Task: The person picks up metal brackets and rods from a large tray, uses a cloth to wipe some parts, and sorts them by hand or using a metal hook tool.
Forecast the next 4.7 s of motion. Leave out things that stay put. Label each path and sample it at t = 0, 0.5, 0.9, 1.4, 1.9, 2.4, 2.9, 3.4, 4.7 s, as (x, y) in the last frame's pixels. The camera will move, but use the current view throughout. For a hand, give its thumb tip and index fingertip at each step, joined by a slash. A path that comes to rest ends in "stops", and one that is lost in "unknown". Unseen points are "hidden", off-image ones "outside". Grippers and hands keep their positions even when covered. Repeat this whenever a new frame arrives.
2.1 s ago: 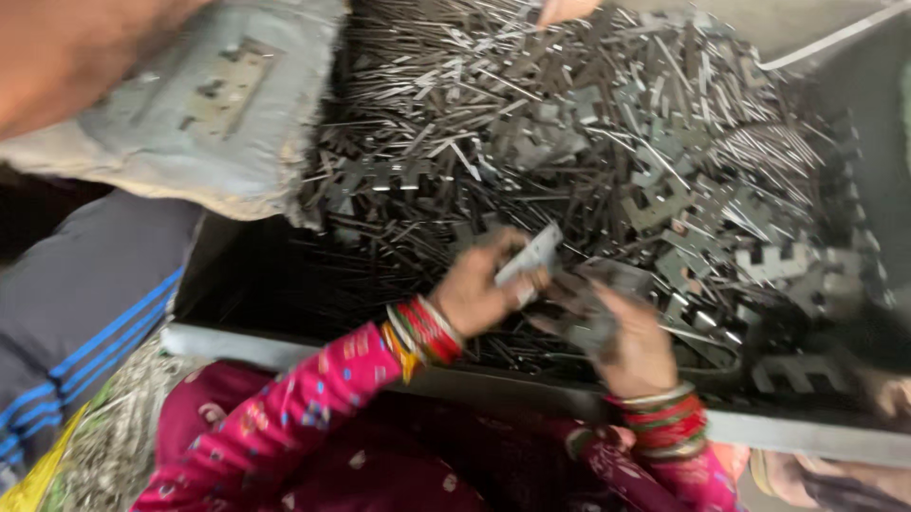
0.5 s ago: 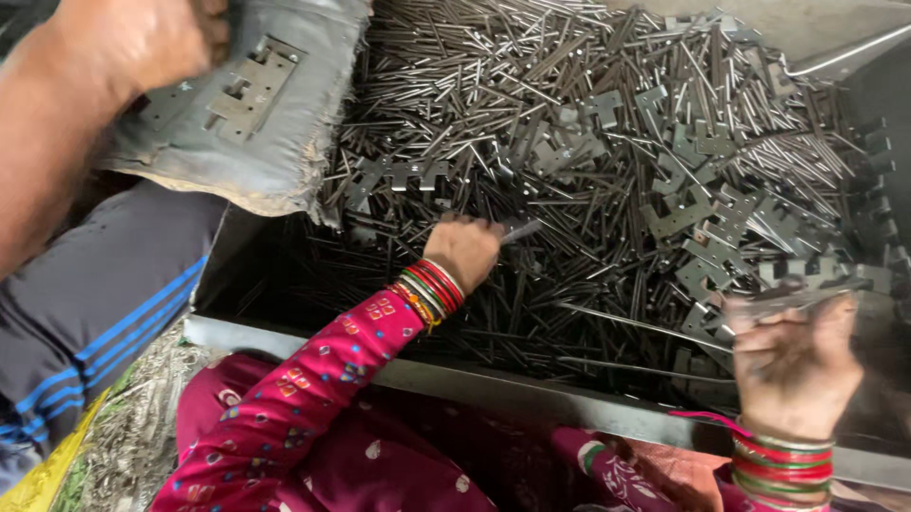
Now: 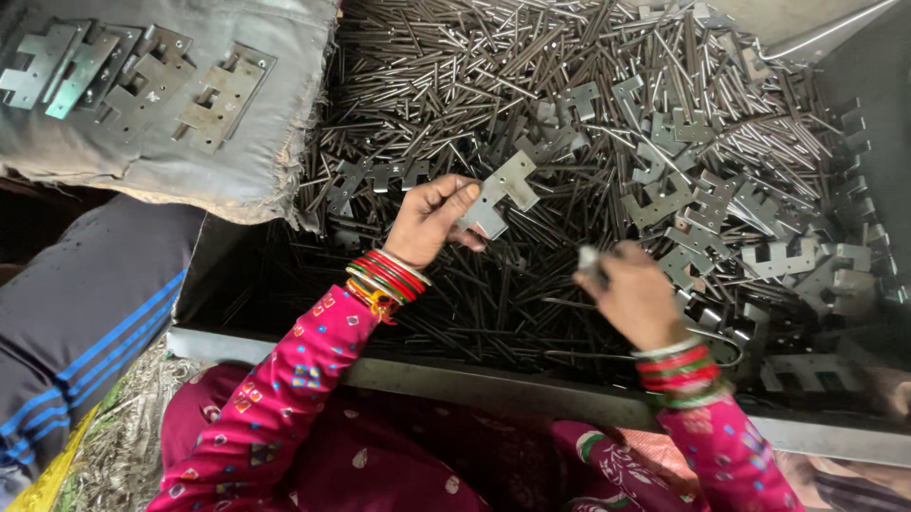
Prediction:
notched metal hinge bracket: (498, 195) (484, 195) (548, 291) (200, 17) (197, 90) (197, 90) (197, 90) (197, 90) hidden
notched metal hinge bracket: (591, 263) (723, 267) (559, 282) (206, 20) (217, 99) (217, 99) (217, 99) (217, 99) hidden
notched metal hinge bracket: hidden hidden hidden hidden hidden (411, 175) (467, 186) (497, 165) outside
notched metal hinge bracket: hidden hidden hidden (683, 242) (694, 242) (729, 260) (588, 277) (702, 280) outside
left hand: (472, 192)/(486, 194) (465, 195)/(477, 181) (545, 307)/(548, 267) (210, 95)/(189, 51) (453, 189)/(444, 175) (461, 196)/(446, 192) (461, 192)/(450, 190) (452, 143)/(470, 125) outside
right hand: (586, 274)/(593, 266) (701, 264)/(689, 252) (582, 276)/(565, 272) (666, 285)/(686, 272) (764, 268)/(761, 243) (693, 264)/(680, 247) (580, 287)/(592, 274) (727, 249)/(705, 246) (641, 282)/(673, 249)

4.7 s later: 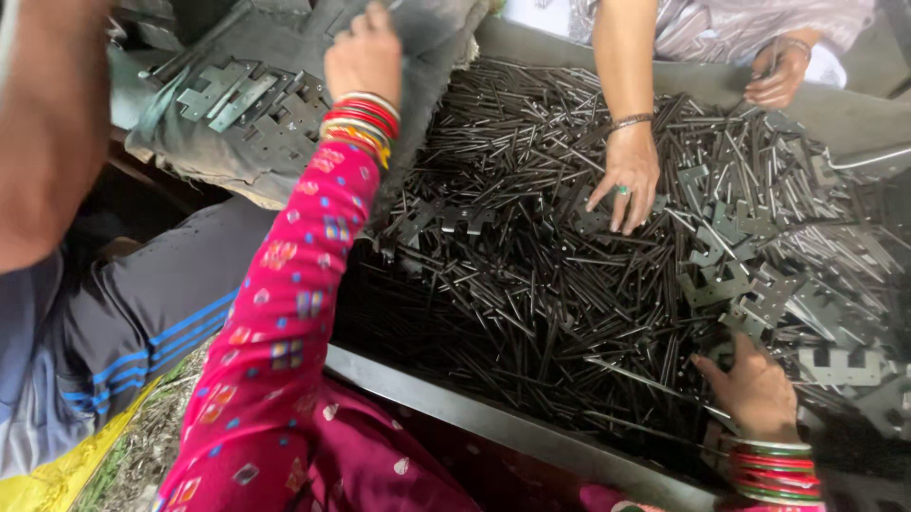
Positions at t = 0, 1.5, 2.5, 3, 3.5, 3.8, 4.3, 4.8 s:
notched metal hinge bracket: (382, 11) (342, 122) hidden hidden hidden hidden hidden hidden
notched metal hinge bracket: (384, 11) (357, 130) hidden hidden hidden hidden hidden hidden
notched metal hinge bracket: hidden (559, 232) (589, 252) (612, 294) (596, 192) (394, 93) (348, 125) (348, 125)
notched metal hinge bracket: (719, 348) (620, 297) (747, 347) (623, 302) (596, 195) (394, 96) (364, 133) (364, 133)
notched metal hinge bracket: hidden hidden hidden hidden (742, 329) (809, 360) (874, 353) (736, 345)
left hand: (383, 45)/(373, 11) (570, 206)/(565, 215) (595, 230)/(601, 234) (604, 300)/(618, 271) (554, 226)/(574, 195) (383, 121)/(386, 109) (561, 279)/(563, 265) (587, 317)/(587, 307)
right hand: (696, 359)/(734, 334) (630, 324)/(635, 302) (757, 314)/(741, 308) (713, 359)/(723, 348) (782, 345)/(790, 339) (848, 365)/(853, 356) (884, 393)/(881, 387) (717, 345)/(706, 325)

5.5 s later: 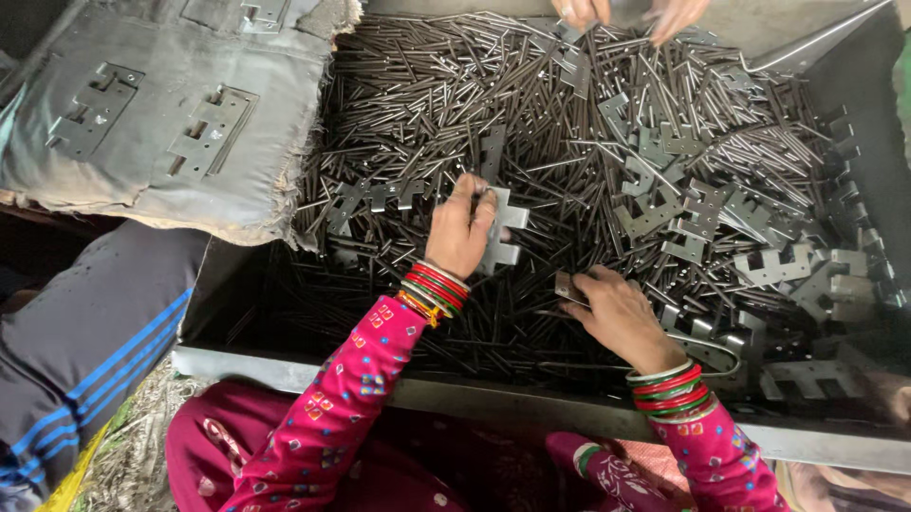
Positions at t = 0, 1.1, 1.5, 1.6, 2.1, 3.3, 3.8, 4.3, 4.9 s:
notched metal hinge bracket: (494, 230) (520, 204) (560, 267) (553, 248) (537, 216) hidden hidden hidden hidden
notched metal hinge bracket: (569, 287) (664, 299) (572, 263) (563, 258) (546, 223) hidden hidden hidden hidden
notched metal hinge bracket: hidden hidden hidden hidden hidden hidden (405, 184) (464, 175) (474, 175)
notched metal hinge bracket: hidden hidden hidden hidden hidden (644, 284) (470, 295) (630, 272) (480, 179)
left hand: (491, 200)/(489, 197) (516, 216)/(503, 196) (566, 281)/(564, 249) (546, 262)/(549, 234) (522, 234)/(531, 209) (353, 198)/(351, 201) (401, 185)/(390, 175) (438, 173)/(458, 175) (454, 206)/(456, 177)
right hand: (569, 305)/(575, 283) (646, 283)/(630, 273) (590, 264)/(572, 258) (584, 263)/(584, 251) (630, 230)/(650, 218) (664, 250)/(630, 252) (487, 307)/(480, 287) (630, 243)/(613, 238) (635, 254)/(647, 237)

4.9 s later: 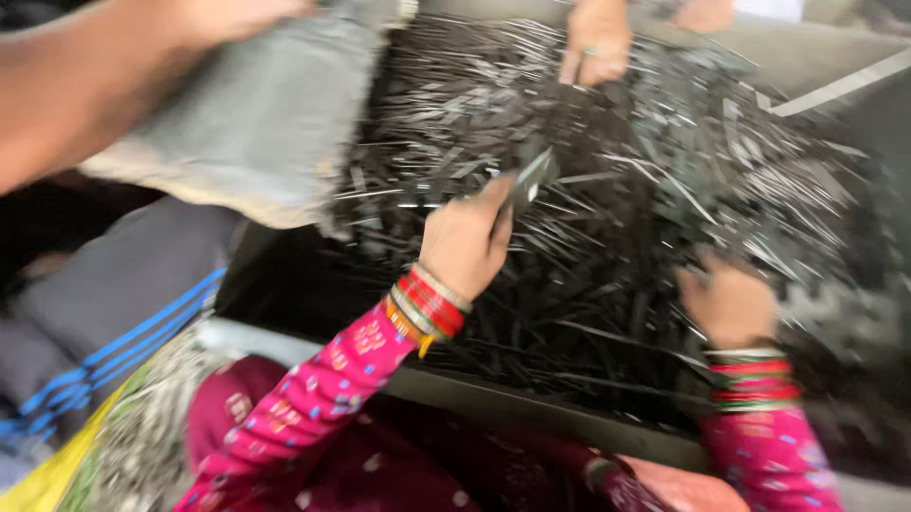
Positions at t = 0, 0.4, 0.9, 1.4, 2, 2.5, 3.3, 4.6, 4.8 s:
notched metal hinge bracket: (530, 181) (274, 76) (256, 97) stops
notched metal hinge bracket: (534, 185) (276, 79) (276, 105) stops
notched metal hinge bracket: hidden hidden hidden hidden (424, 195) (512, 237) (219, 21) (205, 77) (205, 77)
notched metal hinge bracket: hidden (725, 260) (787, 281) (518, 308) (557, 277) (636, 290) (223, 25) (224, 83) (224, 83)
notched metal hinge bracket: hidden hidden hidden hidden hidden hidden (422, 188) (487, 229) (492, 229)
notched metal hinge bracket: hidden hidden hidden hidden hidden hidden (743, 221) (556, 275) (637, 259)
left hand: (505, 210)/(510, 181) (267, 100)/(255, 75) (414, 200)/(405, 194) (398, 217)/(378, 206) (423, 202)/(412, 188) (518, 211)/(522, 217) (213, 49)/(213, 39) (494, 205)/(491, 200) (486, 204)/(488, 183)
right hand: (679, 277)/(692, 260) (707, 282)/(718, 262) (852, 271)/(778, 264) (533, 323)/(533, 302) (546, 293)/(552, 283) (631, 270)/(605, 263) (730, 271)/(737, 250) (565, 288)/(578, 277) (620, 258)/(629, 256)

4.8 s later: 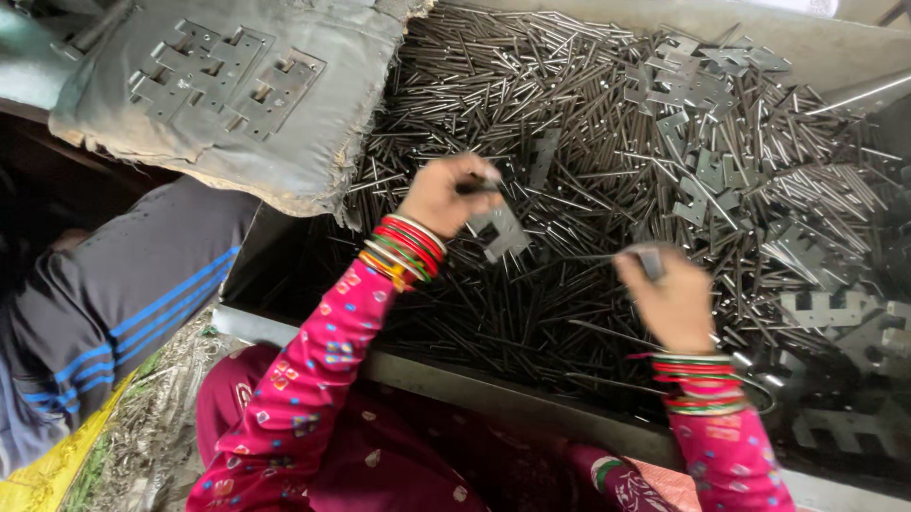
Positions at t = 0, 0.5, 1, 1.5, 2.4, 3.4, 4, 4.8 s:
U-shaped metal hook tool: (648, 367) (648, 367) (648, 367) (648, 367) (648, 367) (483, 239) (480, 300) (566, 232)
notched metal hinge bracket: (498, 228) (590, 255) (450, 75) (247, 93) stops
notched metal hinge bracket: (643, 260) (648, 297) (453, 79) (264, 97) stops
left hand: (492, 202)/(495, 181) (595, 291)/(594, 252) (424, 142)/(426, 99) (367, 162)/(361, 148) (389, 316)/(390, 281) (384, 289)/(362, 274) (382, 288)/(363, 279) (385, 288)/(365, 286)
right hand: (626, 259)/(636, 257) (647, 298)/(643, 268) (697, 335)/(716, 311) (711, 360)/(734, 333) (693, 401)/(718, 341) (514, 287)/(523, 231) (534, 340)/(501, 274) (638, 260)/(598, 199)

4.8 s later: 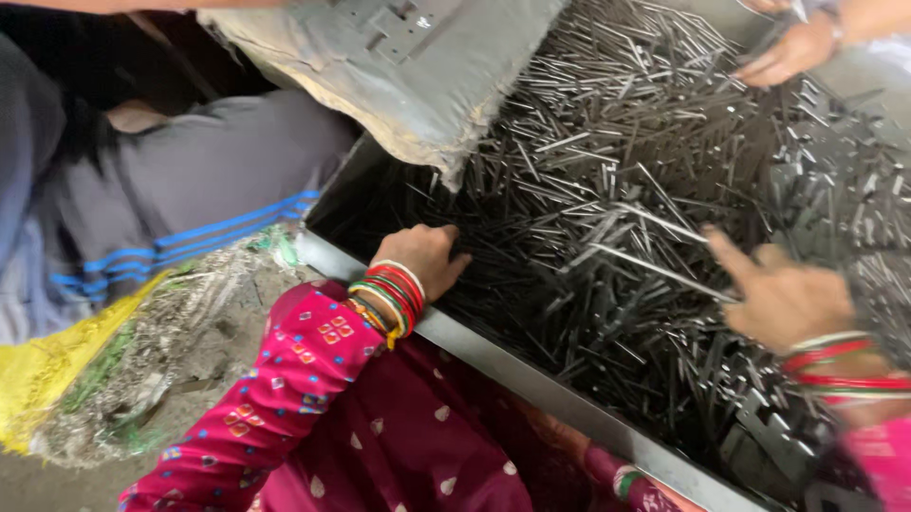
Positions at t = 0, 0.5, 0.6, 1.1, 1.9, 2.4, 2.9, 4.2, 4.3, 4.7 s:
U-shaped metal hook tool: (662, 256) (720, 392) (723, 401) (653, 303) (682, 294) (768, 406) (852, 413) outside stops
notched metal hinge bracket: hidden hidden hidden hidden hidden hidden hidden outside outside (710, 362)
notched metal hinge bracket: hidden hidden hidden hidden hidden hidden hidden (654, 389) (657, 391) (693, 338)
left hand: (469, 255)/(445, 246) (469, 258)/(443, 243) (468, 259)/(442, 244) (472, 253)/(454, 238) (475, 267)/(459, 244) (473, 266)/(459, 243) (601, 317)/(606, 297) (629, 383)/(655, 370) (639, 390)/(653, 376) (684, 347)/(679, 328)
right hand: (726, 306)/(707, 234) (777, 475)/(778, 380) (770, 486)/(785, 392) (720, 355)/(705, 290) (751, 367)/(745, 293) (797, 508)/(830, 430) (841, 492)/(906, 456) outside outside (716, 390)/(732, 360)

